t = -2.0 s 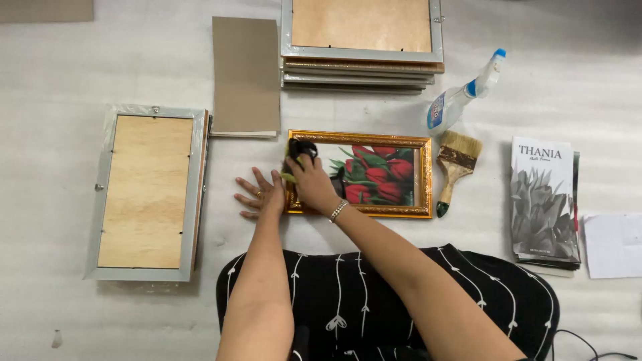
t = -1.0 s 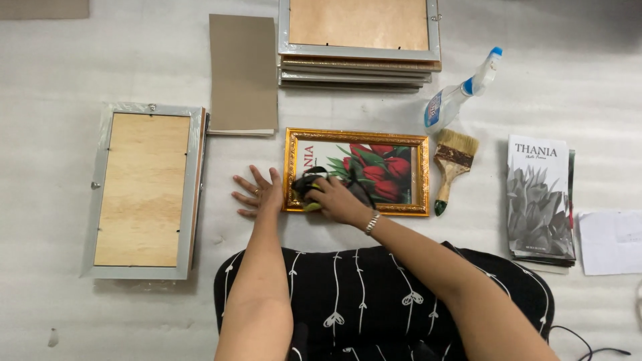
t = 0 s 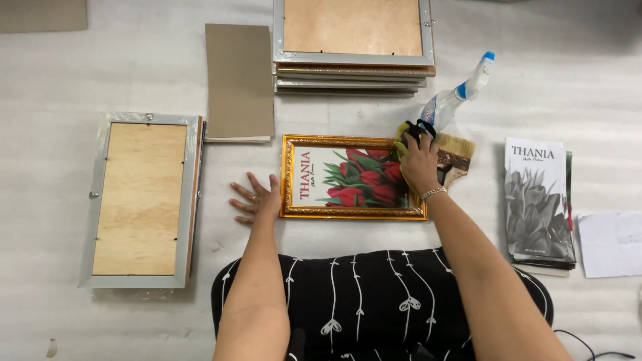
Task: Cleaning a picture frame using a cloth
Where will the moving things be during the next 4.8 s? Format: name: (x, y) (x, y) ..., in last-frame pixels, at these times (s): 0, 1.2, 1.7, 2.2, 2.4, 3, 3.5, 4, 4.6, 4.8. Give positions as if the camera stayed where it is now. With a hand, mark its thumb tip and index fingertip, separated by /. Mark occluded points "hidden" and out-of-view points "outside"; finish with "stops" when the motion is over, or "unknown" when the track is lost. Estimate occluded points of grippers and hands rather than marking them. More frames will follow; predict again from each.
yellow and black cleaning cloth: (413, 135) (317, 170) (296, 197) (325, 176) (297, 191) (298, 143) (297, 150) (313, 189) (350, 193) (377, 162)
right hand: (406, 154)/(406, 132) (327, 184)/(307, 172) (311, 217)/(289, 209) (322, 196)/(325, 169) (301, 220)/(296, 199) (287, 167)/(283, 150) (298, 174)/(293, 164) (318, 212)/(310, 201) (353, 214)/(345, 199) (376, 181)/(374, 170)

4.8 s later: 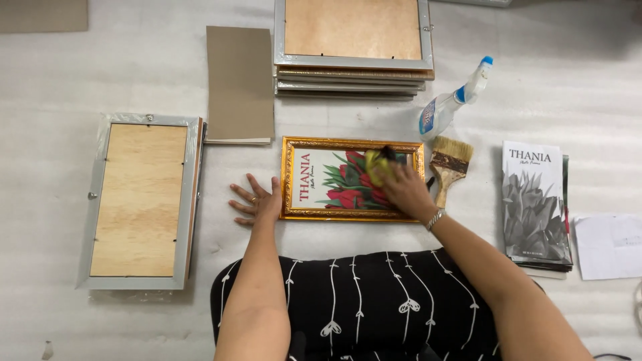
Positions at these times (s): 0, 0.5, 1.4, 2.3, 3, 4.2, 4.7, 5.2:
yellow and black cleaning cloth: (379, 164) (386, 193) (405, 201) (362, 172) (316, 157) (331, 141) (387, 155) (301, 159)
right hand: (378, 183)/(376, 172) (388, 214)/(381, 196) (408, 226)/(397, 206) (359, 190)/(350, 180) (319, 178)/(310, 165) (327, 158)/(321, 142) (371, 168)/(380, 153) (303, 186)/(292, 175)

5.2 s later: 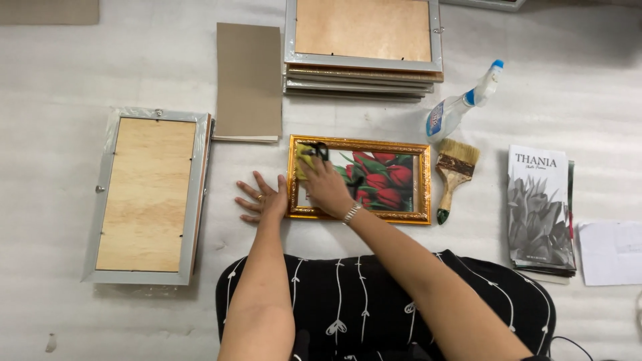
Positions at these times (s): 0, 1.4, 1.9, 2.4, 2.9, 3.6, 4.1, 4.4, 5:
yellow and black cleaning cloth: (311, 157) (404, 186) (335, 190) (344, 195) (418, 165) (384, 175) (329, 198) (330, 157) (295, 184)
right hand: (312, 184)/(301, 173) (401, 204)/(398, 195) (337, 217)/(320, 201) (343, 217)/(337, 202) (416, 178)/(414, 164) (379, 193)/(371, 184) (321, 221)/(315, 206) (328, 175)/(324, 164) (296, 202)/(290, 194)

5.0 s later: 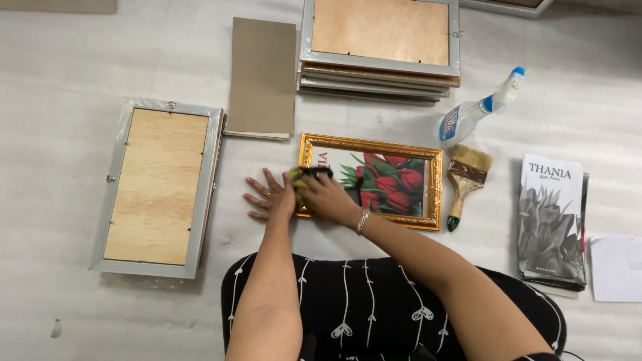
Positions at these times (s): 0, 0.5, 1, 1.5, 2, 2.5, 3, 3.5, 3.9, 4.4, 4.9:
yellow and black cleaning cloth: (307, 180) (331, 135) (433, 158) (365, 143) (334, 139) (431, 156) (433, 201) (429, 174) (396, 204) (310, 199) (417, 212)
right hand: (306, 199)/(301, 190) (324, 150)/(324, 134) (429, 162)/(437, 151) (352, 152)/(358, 141) (328, 159)/(323, 157) (421, 165)/(427, 150) (421, 208)/(425, 193) (420, 188)/(419, 171) (401, 222)/(391, 221) (311, 217)/(304, 216) (424, 230)/(412, 229)

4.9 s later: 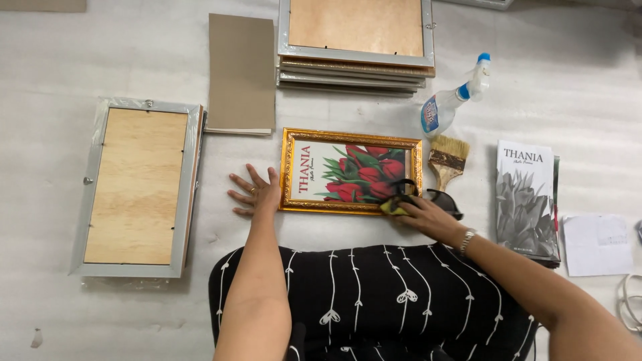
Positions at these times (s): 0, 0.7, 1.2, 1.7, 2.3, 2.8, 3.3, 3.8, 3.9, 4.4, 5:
yellow and black cleaning cloth: (403, 202) (299, 149) (299, 192) (303, 130) (333, 129) (356, 176) (359, 179) (391, 144) (387, 164) (408, 141) (399, 187)
left hand: (269, 167)/(246, 168) (269, 168)/(249, 169) (270, 168)/(249, 168) (271, 169)/(249, 169) (271, 170)/(247, 170) (273, 170)/(247, 170) (284, 171)/(245, 168) (291, 179)/(245, 168) (291, 180)/(245, 169) (288, 176)/(243, 168) (275, 180)/(246, 169)
right hand: (410, 219)/(398, 218) (299, 169)/(294, 160) (297, 216)/(291, 205) (291, 148)/(293, 136) (321, 145)/(323, 131) (346, 192)/(346, 186) (353, 202)/(350, 191) (378, 154)/(380, 141) (373, 181)/(371, 172) (397, 151)/(401, 134) (394, 203)/(379, 187)

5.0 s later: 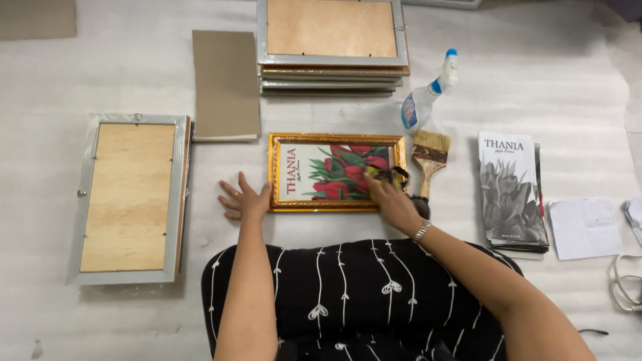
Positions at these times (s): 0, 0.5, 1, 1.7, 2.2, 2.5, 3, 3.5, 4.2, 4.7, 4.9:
yellow and black cleaning cloth: (388, 180) (291, 194) (339, 183) (348, 180) (296, 166) (377, 164) (333, 155) (316, 150) (373, 147) (279, 135) (332, 139)
left hand: (268, 182)/(239, 174) (278, 179)/(269, 173) (343, 190)/(339, 179) (345, 186)/(348, 178) (296, 167)/(300, 156) (379, 168)/(385, 161) (335, 158)/(340, 154) (323, 154)/(327, 145) (375, 149)/(378, 145) (284, 146)/(278, 130) (334, 148)/(333, 135)
right hand: (384, 196)/(369, 183) (295, 197)/(284, 163) (422, 166)/(419, 154) (410, 160)/(406, 152) (401, 159)/(395, 152) (406, 155)/(401, 149) (410, 156)/(404, 151) (406, 156)/(400, 150) (415, 155)/(408, 149) (411, 154)/(403, 148) (410, 155)/(403, 148)

